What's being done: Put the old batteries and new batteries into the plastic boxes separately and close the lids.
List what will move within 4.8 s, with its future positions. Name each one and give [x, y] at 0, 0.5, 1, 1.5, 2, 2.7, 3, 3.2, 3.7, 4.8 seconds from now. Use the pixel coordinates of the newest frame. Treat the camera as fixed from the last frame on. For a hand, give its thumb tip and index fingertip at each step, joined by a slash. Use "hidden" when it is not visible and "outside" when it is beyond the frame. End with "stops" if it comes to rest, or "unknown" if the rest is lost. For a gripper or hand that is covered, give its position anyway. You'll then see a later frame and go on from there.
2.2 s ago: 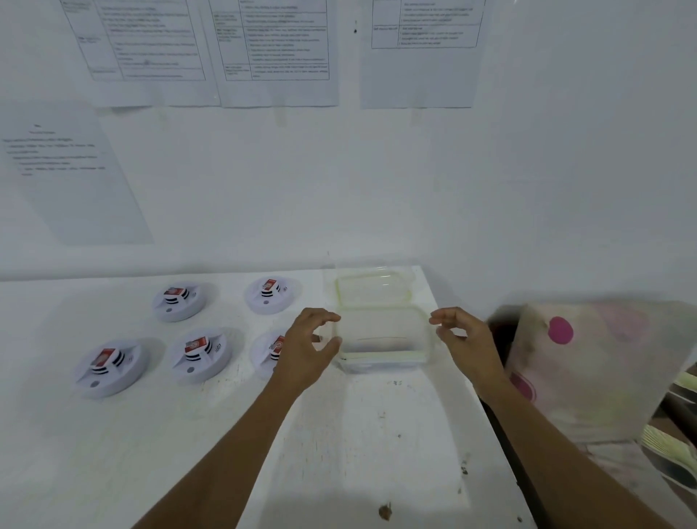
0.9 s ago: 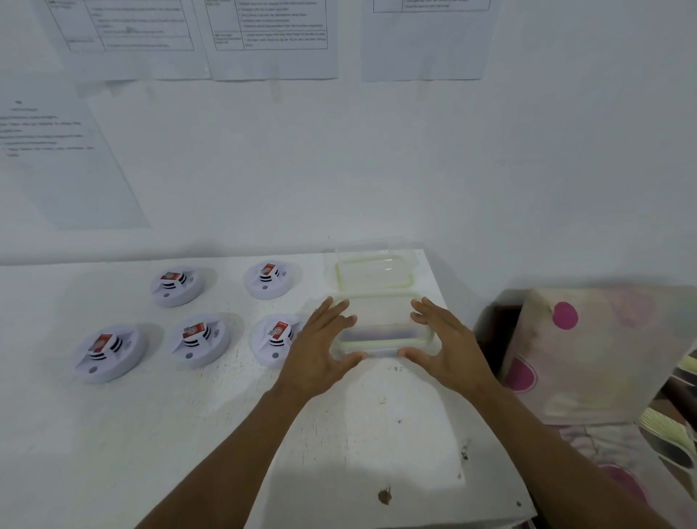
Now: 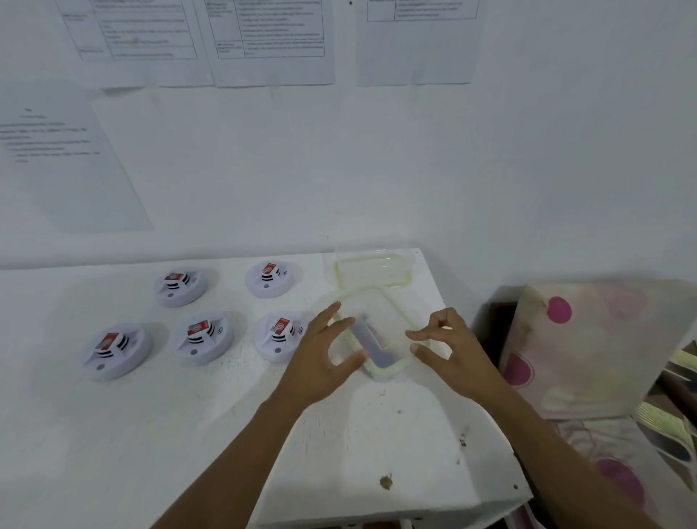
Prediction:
left hand: [369, 351]/[355, 314] [384, 382]/[371, 311] [373, 372]/[371, 319] [353, 343]/[351, 313] [366, 346]/[359, 311] [338, 336]/[333, 313] [385, 375]/[359, 311] [373, 368]/[363, 317] [371, 367]/[366, 324] [338, 292]/[333, 287]
right hand: [412, 349]/[406, 335] [392, 380]/[394, 329] [399, 342]/[394, 337] [401, 356]/[405, 325] [393, 349]/[398, 314] [408, 334]/[401, 318] [413, 348]/[403, 341] [395, 377]/[397, 344] [386, 367]/[389, 327] [428, 292]/[430, 297]

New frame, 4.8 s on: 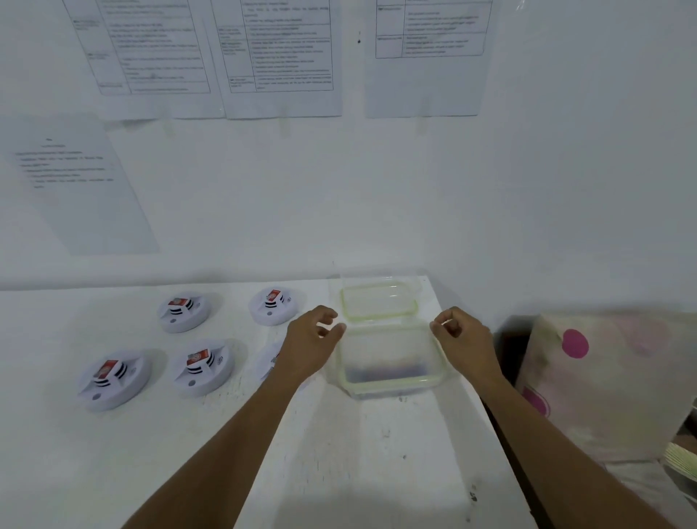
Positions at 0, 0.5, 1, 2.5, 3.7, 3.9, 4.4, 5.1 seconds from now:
clear green-rimmed lid: [378, 300] [380, 295] [379, 299] [378, 255] [370, 283] [372, 284] [369, 283] [377, 273]
empty clear plastic box: [378, 308] [378, 308] [378, 308] [378, 308] [378, 308] [374, 301] [371, 302] [380, 292]
left hand: [342, 323]/[337, 318] [347, 284]/[338, 281] [313, 279]/[308, 270] [329, 275]/[334, 268] [344, 293]/[338, 274] [359, 307]/[354, 277] [357, 303]/[350, 285] [368, 305]/[360, 281]
right hand: [435, 325]/[437, 330] [418, 282]/[415, 288] [422, 299]/[422, 285] [420, 235]/[422, 224] [398, 285]/[401, 270] [384, 306]/[384, 277] [383, 304]/[385, 278] [387, 307]/[389, 282]

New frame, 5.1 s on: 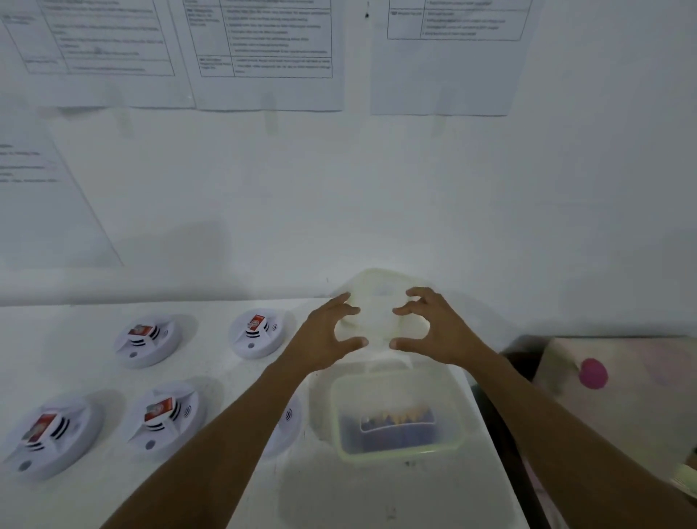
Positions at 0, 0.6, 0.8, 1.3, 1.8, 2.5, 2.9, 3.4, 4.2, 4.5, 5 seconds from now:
clear lidded plastic box with blue batteries: [396, 416] [396, 416] [396, 416] [396, 416] [396, 416] [396, 416] [396, 416] [396, 416] [396, 416] [396, 416] [388, 396]
clear green-rimmed lid: [380, 303] [376, 302] [380, 302] [387, 316] [380, 319] [370, 318] [363, 319] [366, 318] [376, 307] stops
empty clear plastic box: [380, 317] [375, 316] [379, 317] [387, 327] [380, 330] [370, 329] [363, 331] [366, 330] [375, 320] stops
left hand: [368, 340]/[358, 309] [368, 336]/[363, 303] [368, 337]/[365, 307] [381, 344]/[358, 297] [364, 342]/[356, 302] [333, 321]/[339, 304] [361, 360]/[346, 304] [354, 359]/[349, 311] [339, 313]/[331, 301] [343, 338]/[336, 320] [349, 382]/[334, 364]
right hand: [391, 344]/[393, 310] [385, 343]/[386, 302] [387, 337]/[387, 309] [405, 341]/[394, 316] [399, 346]/[398, 314] [398, 329]/[397, 307] [378, 359]/[378, 306] [376, 341]/[379, 313] [413, 310]/[421, 306] [427, 343]/[427, 337] [425, 386]/[437, 358]

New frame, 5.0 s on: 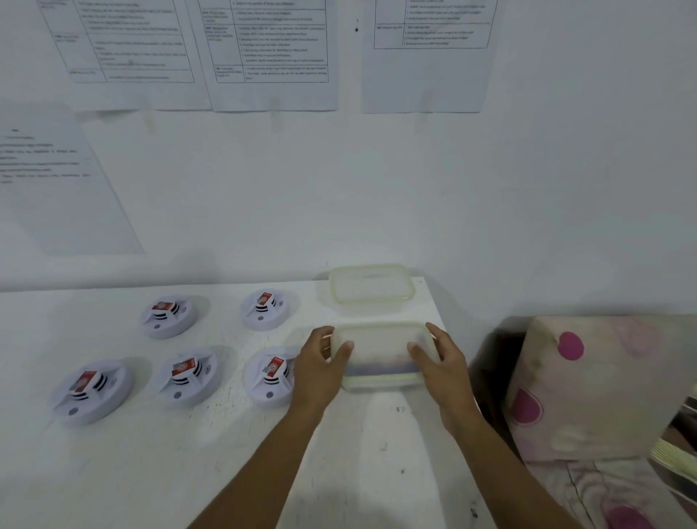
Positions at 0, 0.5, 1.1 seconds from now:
clear lidded plastic box with blue batteries: [381, 357] [403, 346] [403, 346]
left hand: [347, 341]/[334, 328] [250, 362]/[227, 332] [206, 408]/[174, 348]
right hand: [412, 344]/[423, 322] [309, 366]/[309, 340] [248, 395]/[284, 346]

